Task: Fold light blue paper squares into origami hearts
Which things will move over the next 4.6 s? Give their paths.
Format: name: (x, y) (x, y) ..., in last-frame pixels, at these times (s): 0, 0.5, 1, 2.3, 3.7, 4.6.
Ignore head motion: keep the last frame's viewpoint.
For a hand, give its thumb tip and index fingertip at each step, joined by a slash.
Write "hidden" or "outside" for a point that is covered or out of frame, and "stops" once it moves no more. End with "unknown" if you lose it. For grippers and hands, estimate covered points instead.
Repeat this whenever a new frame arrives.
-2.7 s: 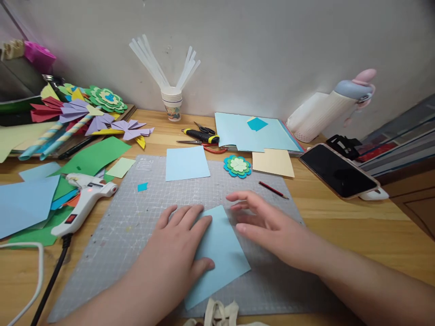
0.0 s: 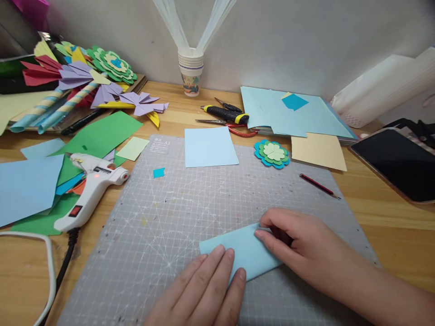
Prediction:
light blue paper square: (238, 255) (238, 256) (240, 253) (239, 255) (258, 288) (268, 317)
left hand: (232, 303)/(239, 273) (232, 305)/(242, 276) (230, 300)/(240, 274) (231, 303)/(241, 274) (230, 321)/(248, 273) (218, 318)/(241, 259)
right hand: (261, 232)/(271, 244) (260, 229)/(266, 240) (266, 228)/(265, 228) (270, 233)/(247, 233) (313, 292)/(283, 259) outside/(220, 295)

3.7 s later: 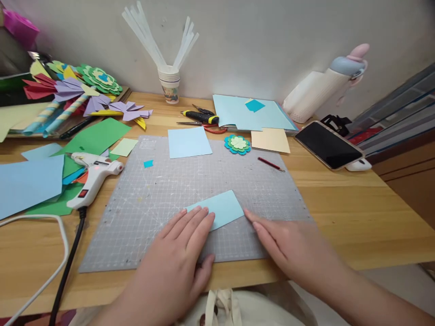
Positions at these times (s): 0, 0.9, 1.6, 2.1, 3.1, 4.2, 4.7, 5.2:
left hand: (205, 251)/(215, 217) (198, 251)/(208, 205) (200, 250)/(212, 213) (205, 238)/(215, 206) (215, 226)/(219, 228) (214, 226)/(222, 217) (215, 226)/(225, 211) (213, 223)/(223, 211)
right hand: (258, 225)/(245, 215) (214, 260)/(199, 237) (237, 210)/(225, 184) (240, 207)/(225, 186) (242, 219)/(239, 221) (237, 197)/(228, 194) (236, 193)/(224, 194) (236, 193)/(227, 194)

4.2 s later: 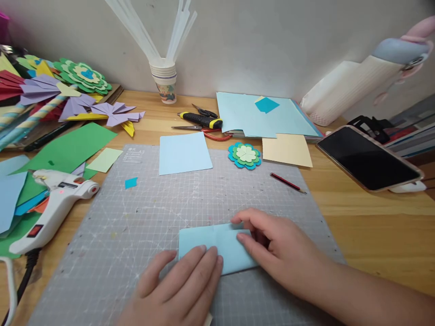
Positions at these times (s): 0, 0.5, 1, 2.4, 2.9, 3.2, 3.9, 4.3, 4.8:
left hand: (209, 289)/(222, 268) (212, 284)/(226, 256) (209, 280)/(224, 255) (203, 277)/(223, 254) (210, 279)/(224, 254) (210, 277)/(223, 253) (213, 289)/(232, 258) (187, 315)/(218, 279) (196, 269)/(186, 228)
right hand: (243, 236)/(231, 229) (242, 228)/(226, 229) (242, 228)/(230, 228) (246, 228)/(242, 229) (245, 227)/(242, 230) (244, 228)/(240, 234) (257, 293)/(247, 260) (268, 297)/(247, 261) (249, 274)/(252, 268)

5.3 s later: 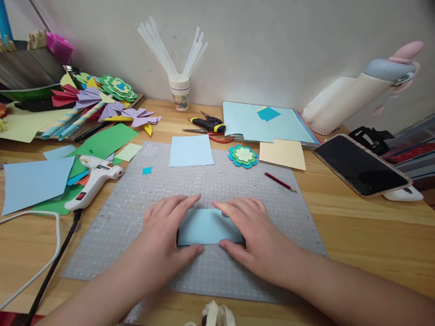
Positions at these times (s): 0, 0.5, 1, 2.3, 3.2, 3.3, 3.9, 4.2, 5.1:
light blue paper square: (208, 226) (207, 228) (217, 250) (207, 226) (203, 222) (201, 215) stops
left hand: (195, 237)/(201, 200) (189, 229)/(202, 202) (186, 253)/(213, 246) (181, 236)/(193, 233) (193, 243)/(199, 243) (190, 234)/(188, 242) (187, 228)/(175, 238) (186, 228)/(170, 240) (180, 236)/(193, 230)
right hand: (225, 238)/(213, 206) (226, 236)/(211, 209) (244, 229)/(234, 242) (243, 212)/(223, 201) (226, 236)/(227, 244) (226, 227)/(231, 237) (227, 221)/(231, 226) (228, 218)/(232, 225) (229, 218)/(231, 223)

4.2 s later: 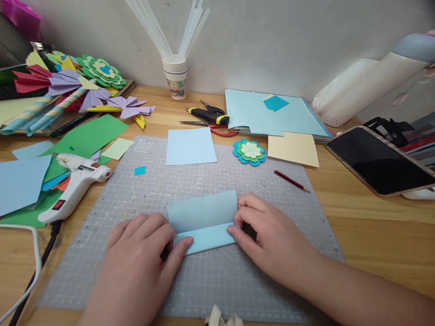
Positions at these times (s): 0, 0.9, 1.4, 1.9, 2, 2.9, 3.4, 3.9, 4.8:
left hand: (188, 240)/(170, 254) (181, 252)/(196, 242) (203, 280)/(210, 241) (201, 280)/(209, 242) (201, 279)/(208, 242) (202, 278)/(209, 240) (203, 279)/(210, 240) (200, 276)/(209, 239) (193, 287)/(210, 241)
right hand: (235, 225)/(241, 234) (236, 225)/(240, 230) (239, 223)/(241, 231) (239, 223)/(241, 232) (239, 223)/(241, 232) (222, 277)/(213, 249) (229, 271)/(221, 247) (239, 266)/(228, 249) (198, 304)/(183, 274)

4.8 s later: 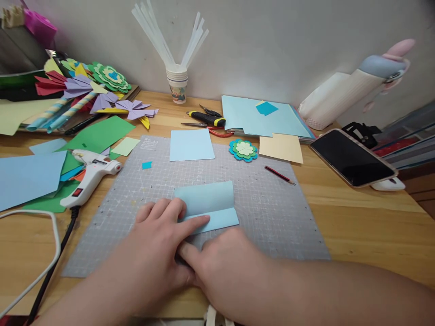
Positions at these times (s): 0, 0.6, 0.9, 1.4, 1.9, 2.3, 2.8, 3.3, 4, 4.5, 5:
left hand: (196, 260)/(210, 222) (205, 237)/(208, 228) (201, 226)/(202, 234) (216, 202)/(215, 192) (194, 234)/(208, 222) (198, 240)/(208, 232) (199, 241)/(203, 238) (193, 248)/(209, 231) (196, 246)/(210, 232) stops
right hand: (200, 274)/(186, 251) (264, 231)/(254, 230) (233, 221)/(230, 224) (234, 230)/(213, 219) (230, 238)/(208, 229) (226, 237)/(224, 240) (224, 227)/(226, 232) (222, 211)/(228, 215) (223, 209)/(226, 213) stops

